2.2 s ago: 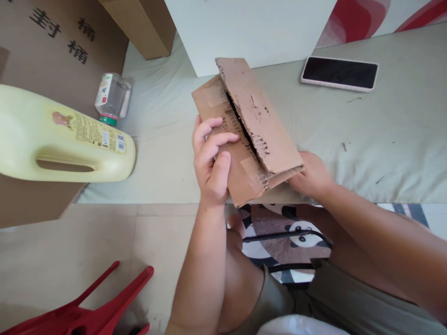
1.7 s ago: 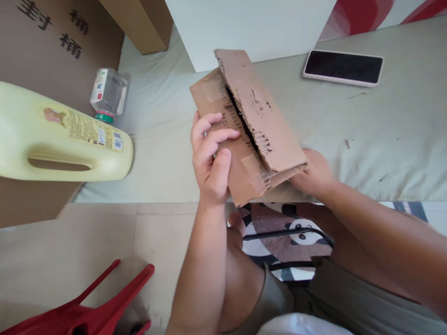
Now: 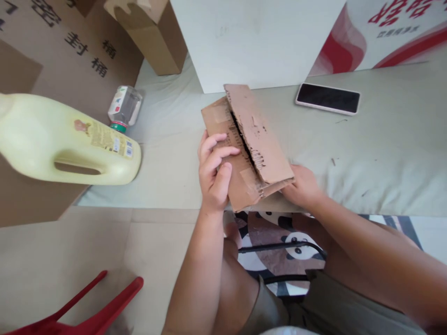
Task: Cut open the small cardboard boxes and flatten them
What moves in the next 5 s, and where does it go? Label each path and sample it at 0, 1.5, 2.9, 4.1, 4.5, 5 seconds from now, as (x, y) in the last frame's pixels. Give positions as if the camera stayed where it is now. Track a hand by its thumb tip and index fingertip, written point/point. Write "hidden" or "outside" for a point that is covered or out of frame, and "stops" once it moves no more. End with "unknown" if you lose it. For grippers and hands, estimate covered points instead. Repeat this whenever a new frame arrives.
small brown cardboard box: (247, 147) (246, 147) (244, 147) (221, 152) (242, 163) (251, 149)
white utility knife: hidden hidden (296, 137) (271, 152) (311, 145) (319, 135)
left hand: (232, 165)/(239, 154) (230, 162)/(239, 153) (222, 158)/(229, 159) (144, 168)/(184, 160) (195, 165)/(206, 159) (222, 153)/(224, 147)
right hand: (275, 172)/(268, 170) (274, 174)/(269, 171) (288, 164)/(278, 144) (261, 182)/(254, 155) (303, 178)/(290, 145) (296, 159)/(295, 131)

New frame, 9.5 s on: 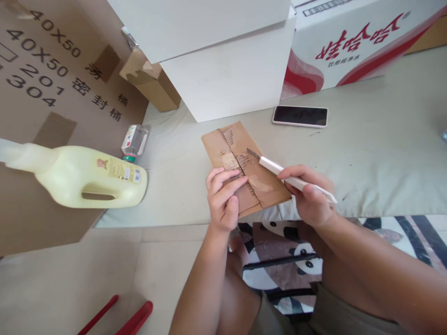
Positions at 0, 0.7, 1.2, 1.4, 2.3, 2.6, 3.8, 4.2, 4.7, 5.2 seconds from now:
small brown cardboard box: (244, 169) (226, 166) (221, 158) (221, 156) (225, 155) (225, 155) (221, 157) stops
white utility knife: (290, 177) (279, 166) (275, 161) stops
left hand: (235, 195)/(249, 180) (207, 192)/(216, 182) (177, 176)/(192, 178) (187, 172)/(194, 176) (192, 179)/(188, 175) (190, 180)/(187, 175) (189, 179)/(189, 171) stops
right hand: (306, 186)/(277, 183) (269, 178)/(266, 163) (256, 196)/(253, 179) (254, 192)/(253, 173) (258, 179)/(261, 166) (260, 178)/(262, 168) (261, 178)/(261, 173) (260, 178)/(259, 174) (261, 179)/(259, 173) (259, 182)/(258, 178)

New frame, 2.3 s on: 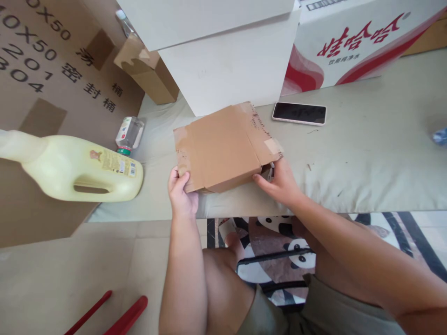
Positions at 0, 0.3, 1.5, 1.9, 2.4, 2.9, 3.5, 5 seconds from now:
small brown cardboard box: (223, 149) (224, 149) (219, 151) (219, 151) (219, 151) (216, 153) stops
right hand: (256, 174)/(259, 161) (258, 173)/(261, 164) (259, 173)/(259, 168) (259, 174)/(257, 169) (259, 174)/(257, 168) (257, 177)/(256, 173) stops

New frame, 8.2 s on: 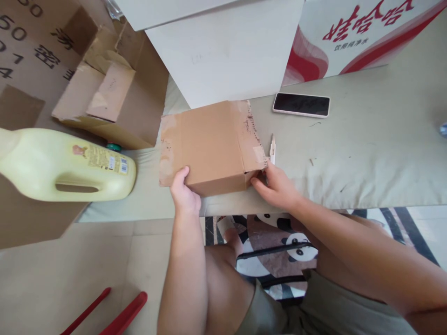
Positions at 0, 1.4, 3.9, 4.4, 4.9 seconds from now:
small brown cardboard box: (211, 148) (211, 149) hidden hidden (235, 176)
right hand: (255, 179)/(256, 175) (253, 179)/(254, 174) (302, 133)/(293, 148) unknown

